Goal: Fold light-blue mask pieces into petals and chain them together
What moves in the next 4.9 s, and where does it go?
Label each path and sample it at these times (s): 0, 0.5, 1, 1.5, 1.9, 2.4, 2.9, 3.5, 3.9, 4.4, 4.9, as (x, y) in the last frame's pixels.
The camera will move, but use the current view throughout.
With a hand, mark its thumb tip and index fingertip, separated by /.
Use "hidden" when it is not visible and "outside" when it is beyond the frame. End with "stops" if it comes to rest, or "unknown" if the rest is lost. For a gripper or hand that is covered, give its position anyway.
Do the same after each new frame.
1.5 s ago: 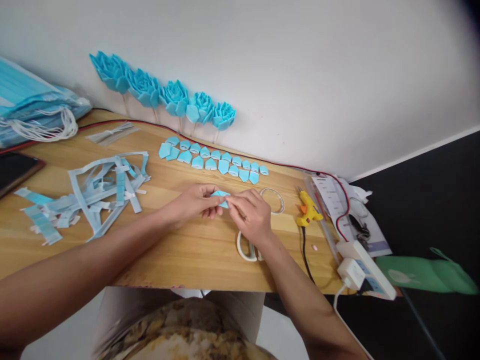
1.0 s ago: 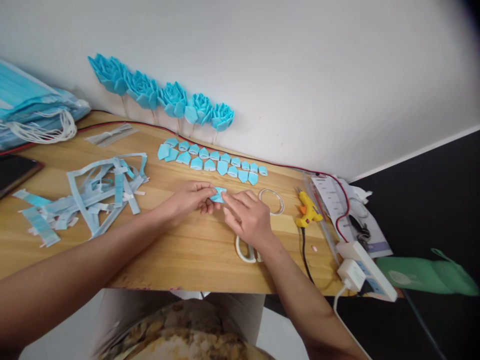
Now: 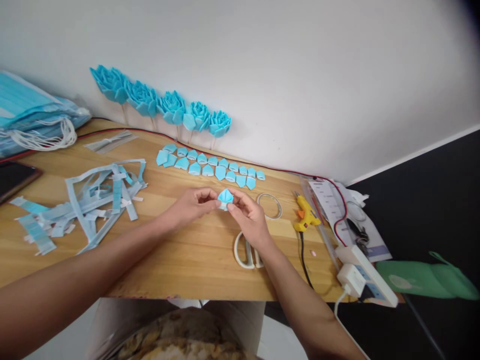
light-blue folded petal: (225, 198) (227, 203) (228, 214) (222, 196) (223, 198) stops
left hand: (224, 204)/(218, 208) (228, 209)/(218, 215) (230, 217)/(218, 223) (223, 203)/(214, 209) (223, 203)/(211, 211) (223, 203)/(213, 211) (225, 204)/(214, 214) (223, 205)/(211, 214) (223, 206)/(213, 215) (224, 204)/(218, 214) (224, 202)/(220, 212)
right hand: (229, 205)/(226, 190) (231, 203)/(230, 189) (230, 204)/(228, 192) (258, 200)/(252, 193) (249, 213)/(245, 211) (251, 210)/(247, 210) (254, 197)/(250, 198) (236, 202)/(230, 200) (235, 203)/(227, 201) (232, 205)/(224, 201) (238, 200)/(229, 192)

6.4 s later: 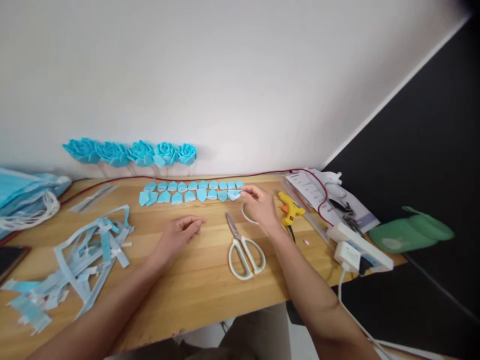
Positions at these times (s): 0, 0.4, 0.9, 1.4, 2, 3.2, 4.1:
light-blue folded petal: (234, 195) (242, 191) stops
right hand: (241, 194)/(236, 191) (247, 193)/(241, 193) (258, 193)/(251, 186) (254, 197)/(245, 195) (266, 189)/(258, 186) (257, 188)/(253, 181) (247, 193)/(247, 175)

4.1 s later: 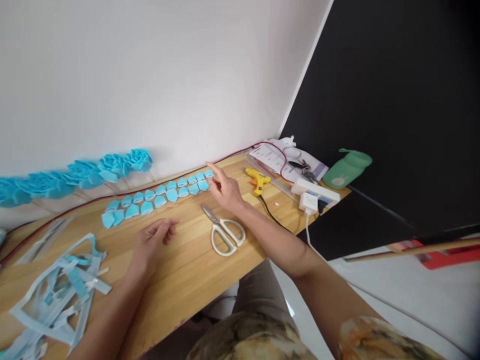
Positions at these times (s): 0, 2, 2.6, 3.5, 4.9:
white-handled scissors: (223, 230) (223, 230) (223, 230) (223, 230) (248, 205)
pile of mask edge scraps: (56, 295) (56, 295) (56, 295) (56, 295) (4, 348)
left hand: (170, 219)/(176, 226) (172, 220)/(176, 227) (179, 223)/(182, 238) (179, 262)/(180, 256) (107, 306)/(104, 284)
right hand: (210, 180)/(206, 163) (234, 178)/(230, 177) (227, 183)/(220, 179) (215, 201)/(210, 197) (252, 210)/(246, 204)

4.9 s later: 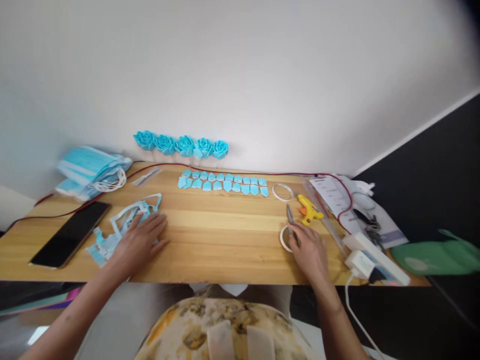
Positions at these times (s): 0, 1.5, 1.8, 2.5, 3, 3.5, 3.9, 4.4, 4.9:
light-blue folded petal: (195, 175) (195, 175) (195, 175) (195, 175) (197, 175) (212, 175) (232, 197) stops
right hand: (293, 235)/(289, 226) (254, 191)/(248, 187) (253, 191)/(247, 188) (253, 192)/(247, 190) (253, 192)/(247, 192) (250, 192)/(243, 189) (236, 201)/(233, 187) (241, 194)/(236, 188) (240, 195)/(234, 189)

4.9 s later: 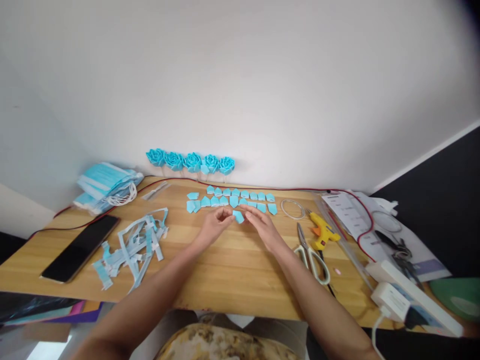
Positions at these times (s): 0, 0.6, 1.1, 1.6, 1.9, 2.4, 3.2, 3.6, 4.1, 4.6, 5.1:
light-blue folded petal: (239, 216) (240, 218) (240, 225) (241, 216) (238, 216) (239, 220) (238, 216) (239, 218) (240, 220) (240, 226) (238, 225)
left hand: (235, 215)/(232, 217) (234, 218)/(234, 220) (237, 221)/(238, 224) (234, 213)/(235, 217) (238, 218)/(235, 220) (237, 219)/(233, 224) (238, 221)/(235, 224) (239, 223)/(234, 227) (239, 225)/(234, 228) (241, 230)/(235, 233) (238, 220)/(237, 229)
right hand: (246, 212)/(240, 205) (248, 211)/(240, 209) (245, 220)/(238, 214) (246, 216)/(246, 217) (245, 216)/(245, 218) (243, 219)/(243, 224) (245, 216)/(243, 221) (245, 217)/(245, 222) (249, 218)/(243, 211) (246, 224)/(243, 225) (244, 224)/(241, 227)

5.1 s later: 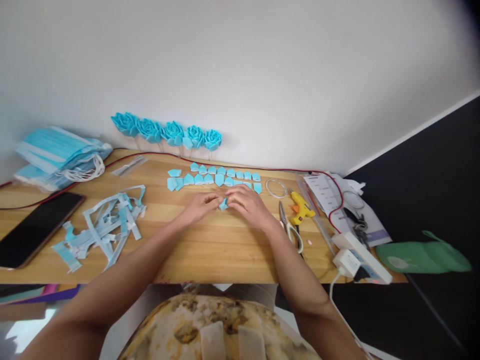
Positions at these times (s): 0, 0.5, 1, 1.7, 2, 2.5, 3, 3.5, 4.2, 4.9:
light-blue folded petal: (223, 204) (220, 206) (221, 206) (221, 206) (221, 201) (227, 197) (227, 202) (237, 195) (243, 217) (243, 217)
left hand: (223, 199)/(221, 208) (219, 199)/(217, 209) (220, 200)/(219, 209) (221, 201)/(220, 208) (219, 195)/(215, 205) (223, 202)/(219, 208) (223, 205)/(218, 211) (216, 198)/(220, 198) (173, 190)/(173, 192) (175, 190)/(173, 188)
right hand: (229, 203)/(226, 206) (226, 205)/(223, 206) (227, 205)/(225, 207) (225, 205)/(220, 194) (230, 197)/(225, 189) (233, 195)/(229, 186) (229, 198)/(225, 188) (243, 192)/(241, 187) (242, 192)/(237, 193) (231, 199)/(226, 200)

